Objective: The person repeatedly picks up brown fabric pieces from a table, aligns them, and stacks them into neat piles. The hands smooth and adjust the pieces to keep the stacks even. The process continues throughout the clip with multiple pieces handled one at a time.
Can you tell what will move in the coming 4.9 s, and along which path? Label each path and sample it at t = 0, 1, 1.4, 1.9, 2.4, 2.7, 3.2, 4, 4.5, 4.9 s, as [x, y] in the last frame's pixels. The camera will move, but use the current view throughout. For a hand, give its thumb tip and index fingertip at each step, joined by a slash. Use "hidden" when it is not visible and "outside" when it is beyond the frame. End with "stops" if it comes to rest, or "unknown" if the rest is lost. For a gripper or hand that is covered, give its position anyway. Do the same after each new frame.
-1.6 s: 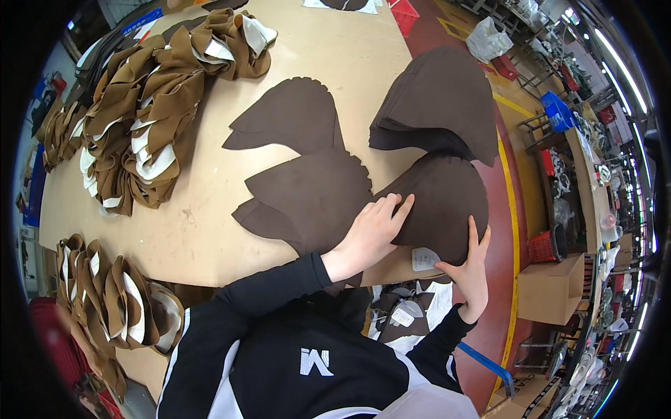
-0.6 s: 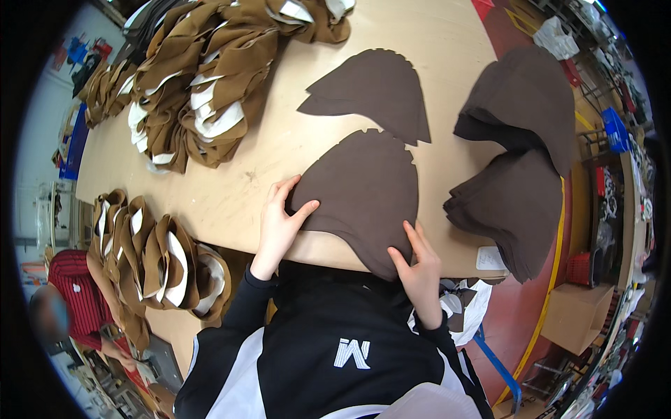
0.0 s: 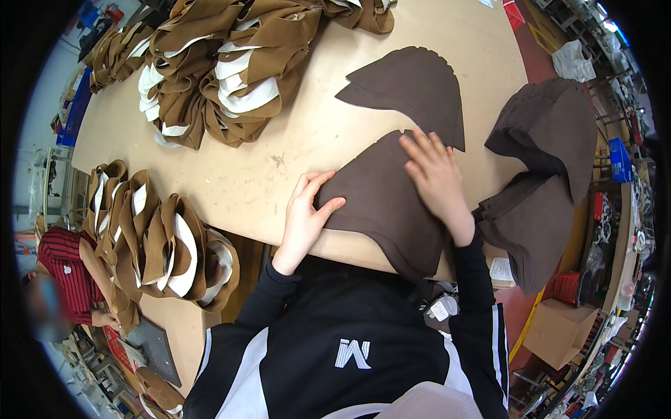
brown fabric piece: [386, 196] [266, 148] [266, 148] [266, 148] hidden hidden hidden hidden hidden hidden
brown fabric piece: hidden [381, 204] [390, 199] [321, 156] [263, 148] [263, 148] hidden hidden hidden hidden
brown fabric piece: hidden hidden hidden [396, 201] [396, 201] [388, 199] [259, 156] [259, 156] hidden hidden
brown fabric piece: hidden hidden hidden hidden hidden hidden [387, 196] [318, 170] [254, 151] [254, 151]
left hand: [341, 202]/[333, 173] [318, 221]/[311, 187] [337, 216]/[325, 194] [251, 165]/[249, 160] [336, 218]/[323, 187] [333, 214]/[329, 188] [262, 179]/[256, 152] [239, 180]/[238, 157] [337, 217]/[328, 183] [339, 212]/[328, 192]
right hand: [408, 164]/[405, 139] [387, 193]/[378, 167] [440, 160]/[446, 139] [416, 228]/[416, 201] [396, 185]/[383, 160] [424, 151]/[427, 126] [378, 227]/[362, 205] [411, 191]/[410, 157] [407, 174]/[395, 151] [426, 158]/[425, 134]

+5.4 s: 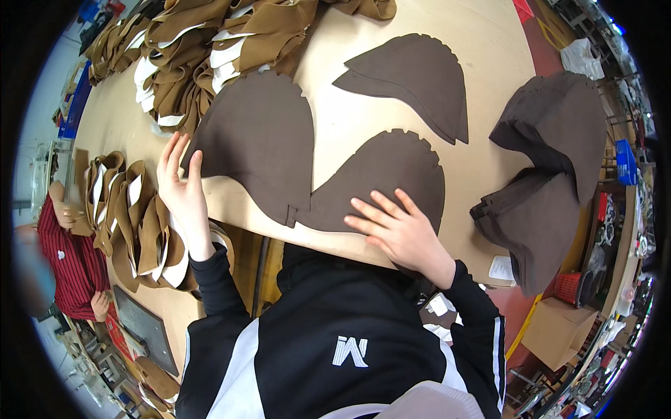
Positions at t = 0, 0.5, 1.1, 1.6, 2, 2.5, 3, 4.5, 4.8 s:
brown fabric piece: [386, 186] [385, 194] [249, 133] [249, 133] [249, 133] hidden hidden hidden hidden
brown fabric piece: hidden hidden [384, 184] [387, 195] [354, 182] [245, 146] hidden hidden hidden
brown fabric piece: hidden hidden hidden hidden hidden [380, 198] [274, 150] hidden hidden
left hand: [195, 152]/[184, 136] [337, 213]/[329, 185] [243, 169]/[228, 141] [337, 220]/[326, 186] [281, 172]/[283, 160] [297, 192]/[292, 165] [198, 165]/[197, 149] [314, 202]/[305, 177] [334, 220]/[326, 200]
right hand: [367, 239]/[348, 218] [428, 140]/[428, 113] [367, 231]/[350, 212] [438, 137]/[443, 113] [409, 194]/[411, 159] [400, 161]/[388, 138] [369, 236]/[349, 215] [405, 173]/[392, 152] [426, 157]/[427, 129]

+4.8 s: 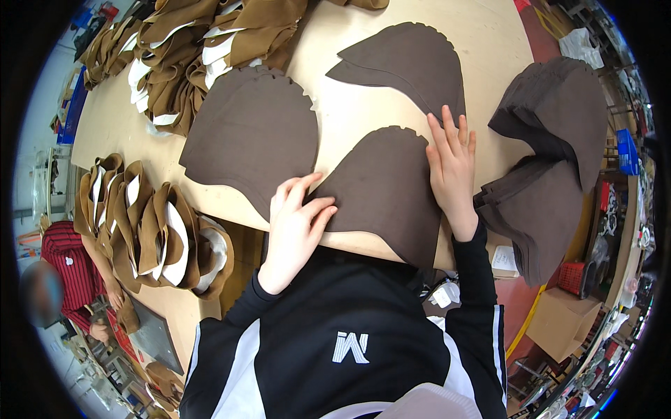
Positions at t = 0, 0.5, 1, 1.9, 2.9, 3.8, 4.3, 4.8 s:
left hand: [332, 212]/[324, 192] [338, 211]/[327, 191] [317, 185]/[322, 171] [331, 203]/[332, 172] [337, 211]/[341, 189] [354, 217]/[363, 197] [342, 200]/[331, 166] [332, 175]/[329, 165]
right hand: [425, 147]/[425, 118] [433, 151]/[437, 125] [439, 151]/[442, 125] [425, 147]/[424, 124] [431, 142]/[433, 117] [429, 130]/[432, 104] [411, 142]/[411, 115] [423, 137]/[423, 111]

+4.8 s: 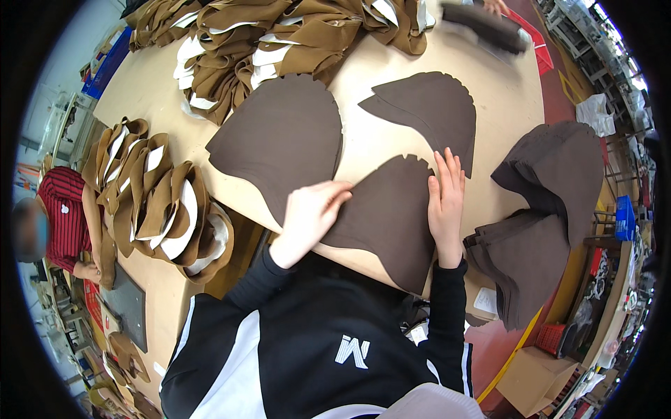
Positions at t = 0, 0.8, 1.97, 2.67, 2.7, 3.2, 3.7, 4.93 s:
brown fabric piece: hidden hidden [381, 224] [380, 225] [380, 224] [354, 259] [358, 253] [532, 339]
left hand: [345, 193]/[345, 185] [346, 221]/[345, 185] [346, 206]/[344, 193] [321, 221]/[322, 201] [316, 223]/[316, 204] [308, 243]/[306, 236] [311, 254]/[318, 251] [363, 190]/[369, 191]
right hand: [432, 177]/[436, 154] [446, 175]/[458, 154] [381, 218]/[397, 173] [385, 235]/[395, 194] [394, 215]/[410, 177] [331, 302]/[332, 262] [414, 248]/[429, 227] [512, 361]/[516, 363]

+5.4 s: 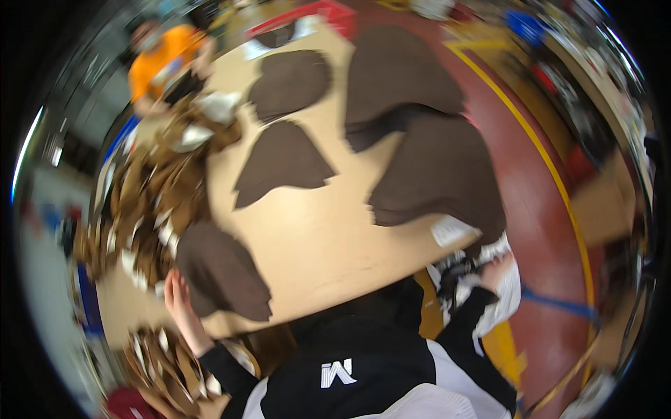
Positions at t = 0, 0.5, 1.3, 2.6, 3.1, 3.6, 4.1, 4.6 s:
small stack of brown fabric pieces: [283, 159] [283, 159] [283, 159] [283, 159] [283, 159] [294, 157] [302, 160] [273, 189]
thick stack of brown fabric pieces: [221, 272] [234, 269] [274, 284] [304, 254] [331, 231] [463, 165] [448, 171] [448, 171]
left hand: [179, 277]/[178, 267] [200, 278]/[185, 277] [254, 309]/[255, 302] [285, 269]/[280, 247] [277, 258]/[251, 217] [264, 176]/[243, 169] [278, 187]/[267, 181] [262, 240]/[248, 219]
right hand: [504, 254]/[514, 248] [479, 204]/[484, 179] [328, 296]/[326, 269] [333, 249]/[327, 220] [381, 255]/[389, 226] [505, 184]/[532, 163] [403, 231]/[409, 206] [330, 216]/[355, 147]

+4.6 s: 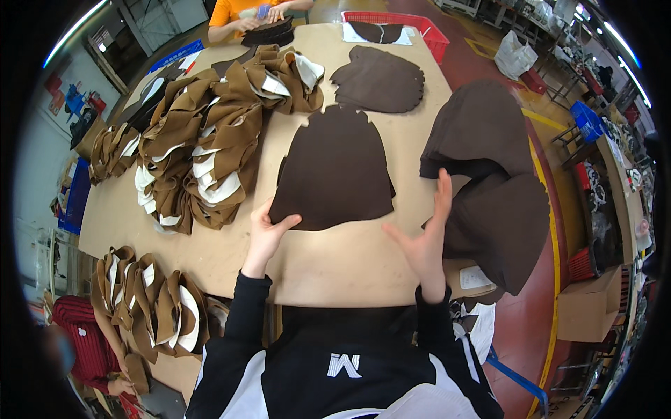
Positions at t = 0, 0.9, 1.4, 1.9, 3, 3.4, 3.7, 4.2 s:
small stack of brown fabric pieces: [334, 173] [328, 214] [354, 209] [394, 212] [514, 228] [508, 221] [506, 219] [513, 227]
left hand: [301, 216]/[295, 190] [305, 237]/[299, 219] [297, 234]/[296, 219] [318, 248]/[319, 231] [477, 237]/[487, 189] [463, 255]/[489, 207] [465, 253]/[484, 214] [375, 201]/[375, 183]
right hand: [388, 223]/[444, 174] [357, 241]/[366, 219] [387, 229]/[386, 218] [407, 239]/[410, 223] [500, 281]/[544, 250] [503, 280]/[539, 248] [505, 282]/[541, 245] [426, 251]/[456, 203]

